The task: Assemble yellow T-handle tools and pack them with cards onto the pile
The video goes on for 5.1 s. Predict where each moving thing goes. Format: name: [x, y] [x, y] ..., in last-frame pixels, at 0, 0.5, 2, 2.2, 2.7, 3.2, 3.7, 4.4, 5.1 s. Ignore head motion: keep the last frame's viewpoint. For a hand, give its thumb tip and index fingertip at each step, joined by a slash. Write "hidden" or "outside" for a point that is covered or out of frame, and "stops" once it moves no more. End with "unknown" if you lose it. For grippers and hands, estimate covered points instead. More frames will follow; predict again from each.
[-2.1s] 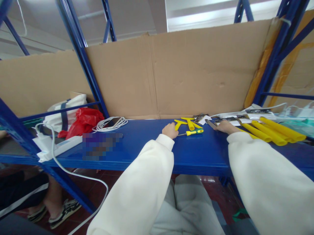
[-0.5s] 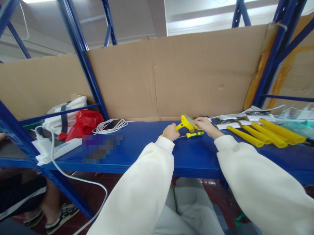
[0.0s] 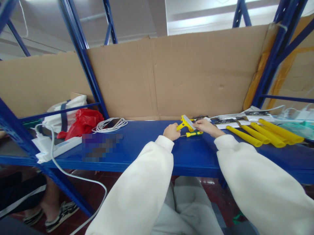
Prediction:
yellow T-shaped scraper handle: [181, 127] [182, 127] [183, 133] stops
metal scraper blade: [189, 121] [190, 121] [188, 130] [188, 131] [189, 130] [189, 130] [189, 130] [189, 130] hidden
small yellow clamp plate: [196, 127] [196, 127] [196, 127] [196, 127] [196, 126] [202, 121] [203, 122] [202, 121] [189, 127]
left hand: [179, 131]/[178, 128] [181, 131]/[180, 128] [182, 134]/[187, 130] [182, 135]/[188, 130] [184, 134]/[188, 129] [184, 134]/[187, 128] [184, 134]/[187, 128] [183, 134]/[186, 128] [185, 134]/[184, 125]
right hand: [191, 125]/[196, 128] [190, 125]/[196, 127] [200, 127]/[198, 130] [199, 128]/[198, 130] [201, 129]/[200, 131] [205, 120]/[204, 120] [204, 119]/[204, 119] [203, 123]/[202, 124] [185, 124]/[192, 127]

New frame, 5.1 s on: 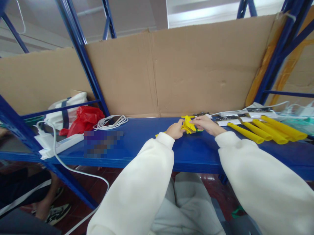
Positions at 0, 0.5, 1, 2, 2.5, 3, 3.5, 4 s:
left hand: [185, 131]/[185, 122] [185, 131]/[185, 122] [185, 131]/[186, 122] [185, 130]/[190, 125] stops
right hand: [186, 121]/[193, 124] [184, 123]/[194, 125] [183, 122]/[193, 125] [212, 127]/[207, 124] [211, 125]/[210, 126] [209, 124]/[206, 121] stops

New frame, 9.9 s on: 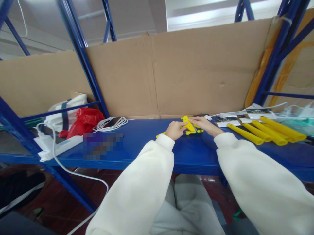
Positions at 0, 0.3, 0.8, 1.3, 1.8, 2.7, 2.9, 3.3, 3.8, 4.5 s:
yellow T-shaped scraper handle: [186, 127] [184, 126] [183, 126] [167, 113] [175, 130] stops
small yellow clamp plate: [189, 124] [187, 123] [186, 124] [169, 107] hidden hidden hidden hidden hidden hidden
left hand: [184, 128]/[188, 124] [184, 128]/[186, 123] [180, 130]/[183, 121] [170, 115]/[172, 112] [180, 125]/[179, 123] [182, 128]/[182, 126] stops
right hand: [187, 120]/[187, 122] [186, 126]/[187, 128] [185, 124]/[187, 127] [210, 124]/[205, 121] [208, 125]/[205, 124] [208, 124]/[204, 124] [206, 124]/[205, 125] [204, 126]/[205, 126] [203, 127]/[201, 126] [185, 124]/[187, 122]

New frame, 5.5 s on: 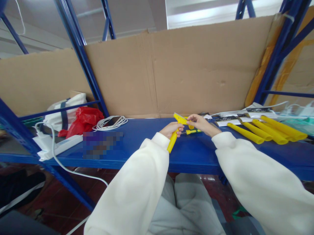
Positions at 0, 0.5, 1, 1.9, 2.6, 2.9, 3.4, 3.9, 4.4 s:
green and yellow screwdriver: [191, 131] [192, 131] [194, 120] [196, 115] [195, 115] stops
right hand: [184, 122]/[187, 121] [193, 130]/[194, 127] [192, 115]/[198, 118] [198, 106]/[204, 111] [202, 103]/[202, 110] [202, 105]/[203, 109] stops

